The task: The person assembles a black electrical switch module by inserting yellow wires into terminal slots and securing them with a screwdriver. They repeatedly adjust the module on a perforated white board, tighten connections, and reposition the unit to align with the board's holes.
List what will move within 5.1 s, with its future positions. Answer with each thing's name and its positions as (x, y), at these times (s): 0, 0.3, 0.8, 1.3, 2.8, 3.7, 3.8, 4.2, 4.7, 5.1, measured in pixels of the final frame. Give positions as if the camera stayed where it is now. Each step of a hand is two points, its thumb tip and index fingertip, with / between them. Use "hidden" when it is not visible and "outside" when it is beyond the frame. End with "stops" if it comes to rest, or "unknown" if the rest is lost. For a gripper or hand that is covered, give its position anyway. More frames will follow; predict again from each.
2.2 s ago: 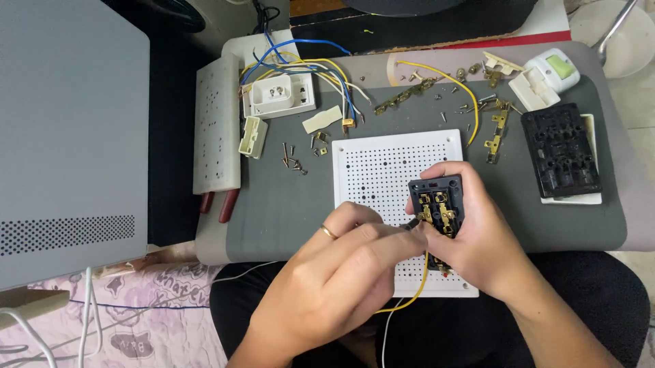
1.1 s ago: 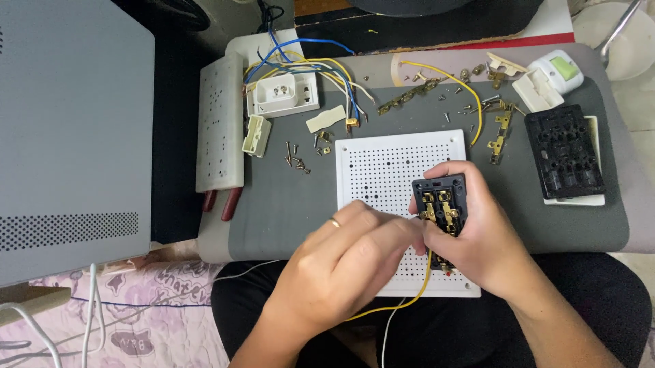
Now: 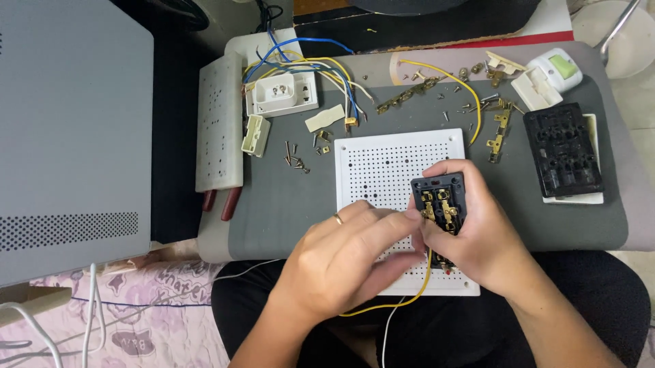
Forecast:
black switch module with brass terminals: (440, 216) (443, 215) (441, 216) (464, 208) (451, 215) (438, 215) (439, 215) (434, 216) (442, 217) (461, 214)
yellow wire: (405, 303) (407, 302) (403, 305) (399, 285) (391, 212) (397, 208) (398, 208) (395, 207) (382, 195) (477, 216)
left hand: (416, 250)/(412, 220) (388, 230)/(419, 216) (386, 228)/(415, 226) (285, 182)/(273, 161) (400, 233)/(390, 226) (415, 235)/(391, 223) (418, 240)/(393, 225) (418, 234)/(391, 223) (417, 224)/(393, 219) (441, 259)/(421, 218)
right hand: (416, 220)/(426, 179) (413, 218)/(426, 182) (413, 219)/(426, 181) (470, 207)/(455, 154) (445, 197)/(440, 160) (446, 205)/(441, 159) (447, 203)/(441, 159) (447, 204)/(435, 161) (465, 191)/(440, 156) (489, 178)/(460, 151)

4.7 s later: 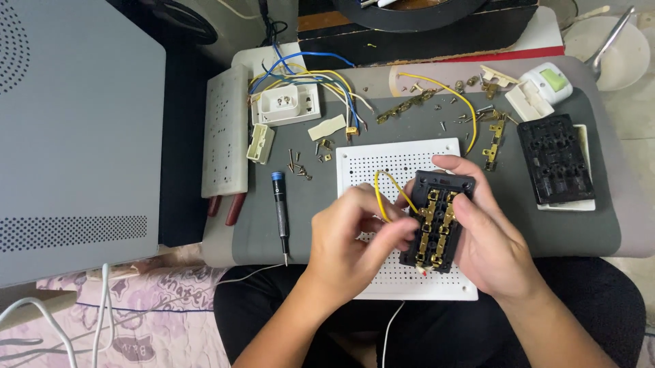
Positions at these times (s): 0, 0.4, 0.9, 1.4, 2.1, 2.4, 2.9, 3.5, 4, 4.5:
black switch module with brass terminals: (437, 222) (456, 219) (460, 224) (458, 236) (460, 250) (489, 215) (485, 222) (479, 236) (485, 210) (471, 225)
yellow wire: (380, 199) (468, 219) (528, 225) (564, 209) (569, 259) (425, 237) (438, 218) (438, 227) (414, 239) (415, 235)
left hand: (413, 227)/(390, 222) (435, 259)/(416, 221) (440, 233)/(438, 215) (436, 239)/(431, 241) (410, 239)/(398, 248) (358, 264)/(350, 263) (425, 243)/(413, 197) (408, 219)/(412, 220) (367, 253)/(379, 249) (404, 246)/(389, 245)
right hand: (458, 197)/(435, 163) (481, 185)/(454, 159) (488, 187)/(456, 163) (480, 189)/(448, 169) (479, 200)/(443, 184) (523, 172)/(491, 150) (507, 193)/(492, 164) (513, 211)/(480, 175) (518, 188)/(509, 158) (466, 223)/(479, 169)

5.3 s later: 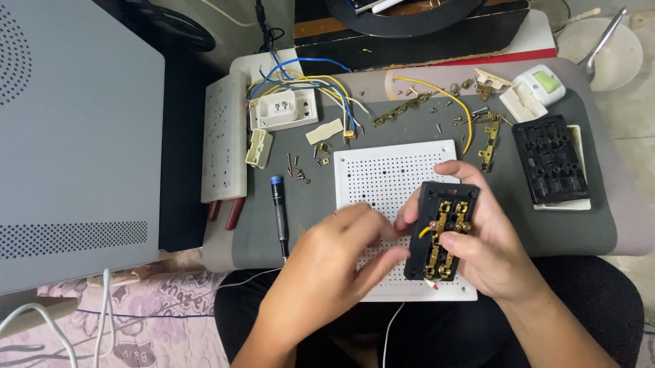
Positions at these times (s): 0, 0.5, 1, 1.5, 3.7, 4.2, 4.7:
black switch module with brass terminals: (441, 232) (435, 234) (433, 233) (459, 205) (440, 215) stops
yellow wire: (424, 232) (326, 194) (330, 187) (338, 179) (386, 293) stops
left hand: (403, 252)/(387, 242) (410, 233)/(401, 237) (410, 236)/(404, 225) (419, 251)/(407, 192) unknown
right hand: (442, 235)/(435, 176) (428, 240)/(428, 176) (444, 234)/(426, 166) (464, 200)/(475, 134) (460, 193)/(459, 153) unknown

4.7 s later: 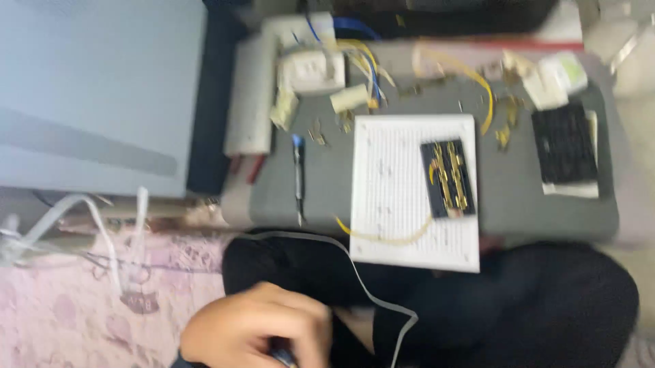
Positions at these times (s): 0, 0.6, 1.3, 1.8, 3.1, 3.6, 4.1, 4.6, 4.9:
black switch module with brass terminals: (447, 179) (447, 179) (447, 179) (447, 179) (426, 196) (417, 178) (417, 170) stops
yellow wire: hidden hidden hidden outside (355, 148) (374, 175) (428, 196) stops
left hand: outside/(309, 367) (335, 51)/(357, 57) (330, 45)/(360, 41) outside (349, 150)/(364, 141) (367, 182)/(377, 172) (407, 203)/(410, 197) (414, 205)/(400, 209) (414, 205)/(404, 208)

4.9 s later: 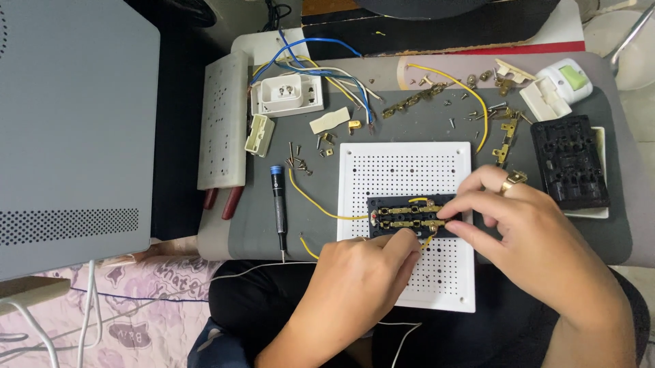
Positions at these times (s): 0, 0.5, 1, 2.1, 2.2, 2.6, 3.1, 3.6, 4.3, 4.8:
yellow wire: (425, 244) (421, 240) (420, 241) (416, 239) (415, 238) (418, 233) (420, 232) (417, 231) (417, 236) (373, 245)
left hand: (412, 252)/(400, 256) (409, 248)/(399, 249) (406, 244)/(397, 250) (407, 243)/(396, 248) (408, 242)/(396, 248) (422, 230)/(400, 243) (418, 229)/(402, 235) (419, 230)/(403, 233) (416, 232)/(403, 227) (326, 200)/(315, 202)
right hand: (449, 229)/(443, 220) (435, 235)/(428, 216) (436, 221)/(432, 219) (445, 233)/(445, 235) (443, 235)/(446, 236) (444, 228)/(445, 227) (449, 230)/(443, 230) (439, 230)/(439, 230) (435, 237)/(435, 228) (432, 236)/(434, 233)

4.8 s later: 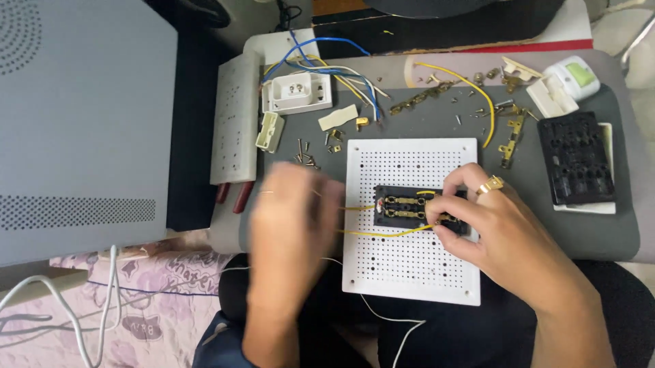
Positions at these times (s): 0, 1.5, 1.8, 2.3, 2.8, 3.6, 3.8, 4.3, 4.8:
black switch module with brass terminals: (419, 208) (432, 203) (429, 204) (430, 201) (433, 207) (430, 209) hidden hidden hidden
black screwdriver with blue cap: hidden (431, 208) (444, 219) (446, 219) (480, 219) (466, 212) (465, 213) stops
yellow wire: (379, 234) (373, 204) (374, 205) (375, 204) (365, 204) stops
left hand: (333, 194)/(323, 195) (444, 232)/(446, 208) (436, 227)/(460, 223) (435, 225)/(465, 224) (462, 224)/(493, 224) (465, 219)/(486, 218) (468, 227)/(496, 227) (467, 231)/(495, 225) (464, 221)/(490, 219)
right hand: (437, 231)/(439, 228) (428, 227)/(446, 221) (438, 228)/(445, 220) (436, 227)/(449, 226) (446, 219)/(451, 229) (443, 219)/(450, 228) (446, 218)/(444, 229) (445, 218)/(432, 228) (445, 218)/(457, 229)

